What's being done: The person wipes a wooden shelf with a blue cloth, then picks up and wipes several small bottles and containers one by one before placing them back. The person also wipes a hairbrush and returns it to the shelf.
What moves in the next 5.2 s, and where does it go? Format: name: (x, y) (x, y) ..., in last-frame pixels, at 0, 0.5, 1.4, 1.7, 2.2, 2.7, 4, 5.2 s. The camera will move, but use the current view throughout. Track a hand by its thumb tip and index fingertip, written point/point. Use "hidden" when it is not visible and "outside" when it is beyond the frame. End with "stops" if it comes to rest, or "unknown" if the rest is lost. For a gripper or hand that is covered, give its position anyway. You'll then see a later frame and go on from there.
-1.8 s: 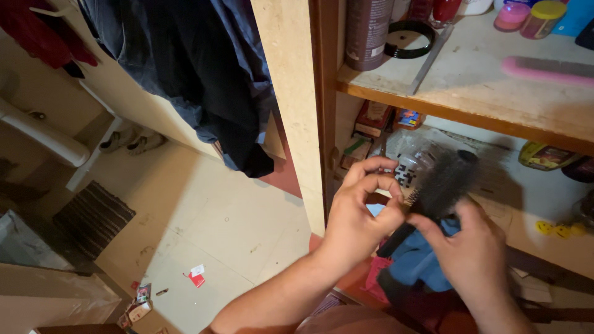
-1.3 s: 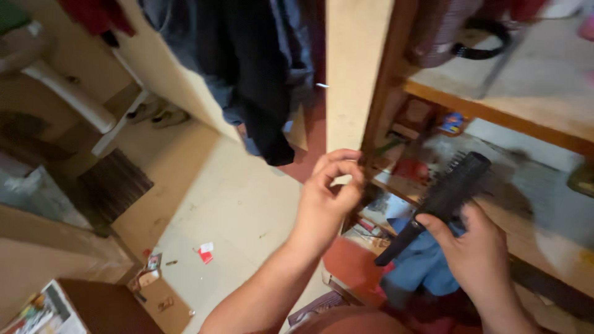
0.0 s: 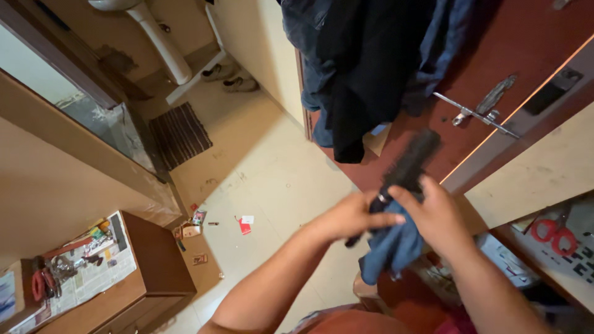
black round hairbrush: (394, 186) (294, 140) (369, 179) (393, 195) (408, 200) (411, 199) (408, 193) (396, 185)
blue cloth: (394, 245) (387, 159) (376, 235) (402, 240) (404, 244) (408, 252) (322, 228) (314, 219)
left hand: (402, 222)/(395, 212) (312, 142)/(314, 152) (377, 205)/(381, 187) (394, 227)/(392, 204) (415, 231)/(400, 197) (422, 230)/(403, 203) (401, 213)/(393, 179) (392, 203)/(384, 168)
right hand: (395, 192)/(405, 187) (402, 132)/(395, 119) (404, 177)/(410, 165) (426, 191)/(438, 180) (440, 187)/(457, 178) (451, 179)/(461, 176) (440, 186)/(450, 176) (454, 175)/(460, 164)

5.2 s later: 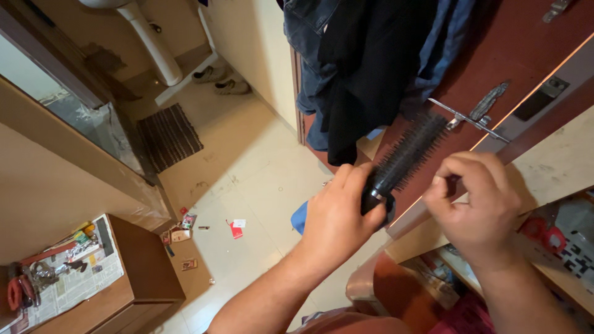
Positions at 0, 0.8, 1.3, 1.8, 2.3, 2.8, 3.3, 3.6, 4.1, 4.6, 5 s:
black round hairbrush: (384, 184) (336, 155) (337, 164) (321, 158) (283, 149) (322, 160) (448, 260) (493, 293) (553, 328) outside (570, 332)
blue cloth: (303, 218) (328, 200) (333, 203) (313, 209) (280, 201) (307, 214) (416, 283) (453, 321) outside (463, 309) (444, 302)
left hand: (380, 202)/(372, 167) (340, 172)/(323, 143) (339, 181)/(325, 152) (324, 177)/(310, 149) (289, 167)/(272, 144) (327, 177)/(313, 151) (434, 280)/(445, 251) (481, 317)/(487, 281) outside/(537, 303) outside/(557, 307) outside/(555, 302)
right hand: (440, 175)/(446, 164) (398, 149)/(399, 138) (379, 175)/(386, 170) (386, 183)/(385, 175) (371, 209)/(370, 207) (391, 251)/(393, 250) (510, 318)/(512, 319) outside outside outside outside

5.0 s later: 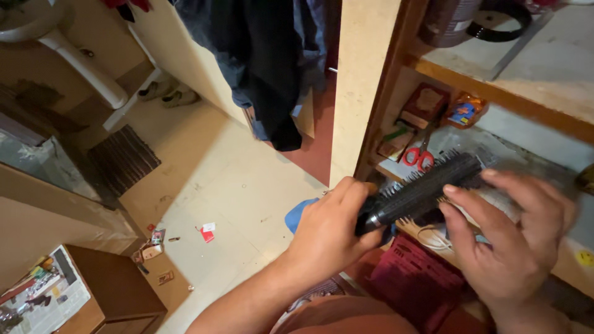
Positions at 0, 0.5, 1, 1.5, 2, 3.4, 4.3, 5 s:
black round hairbrush: (388, 211) (383, 207) (383, 201) (370, 194) (364, 206) (231, 172) (223, 169) (218, 173)
blue cloth: (301, 217) (297, 221) (292, 220) (282, 218) (273, 232) (237, 208) (231, 202) (226, 210)
left hand: (377, 230)/(374, 192) (378, 225)/(373, 191) (373, 225)/(368, 189) (361, 216)/(354, 186) (355, 226)/(349, 194) (239, 187)/(226, 175) (231, 183)/(218, 166) (227, 187)/(214, 165)
right hand: (445, 206)/(458, 194) (440, 207)/(437, 200) (428, 201)/(424, 188) (405, 187)/(403, 175) (404, 188)/(401, 181) (332, 163)/(332, 160) (305, 145)/(312, 137) (233, 147)/(226, 135)

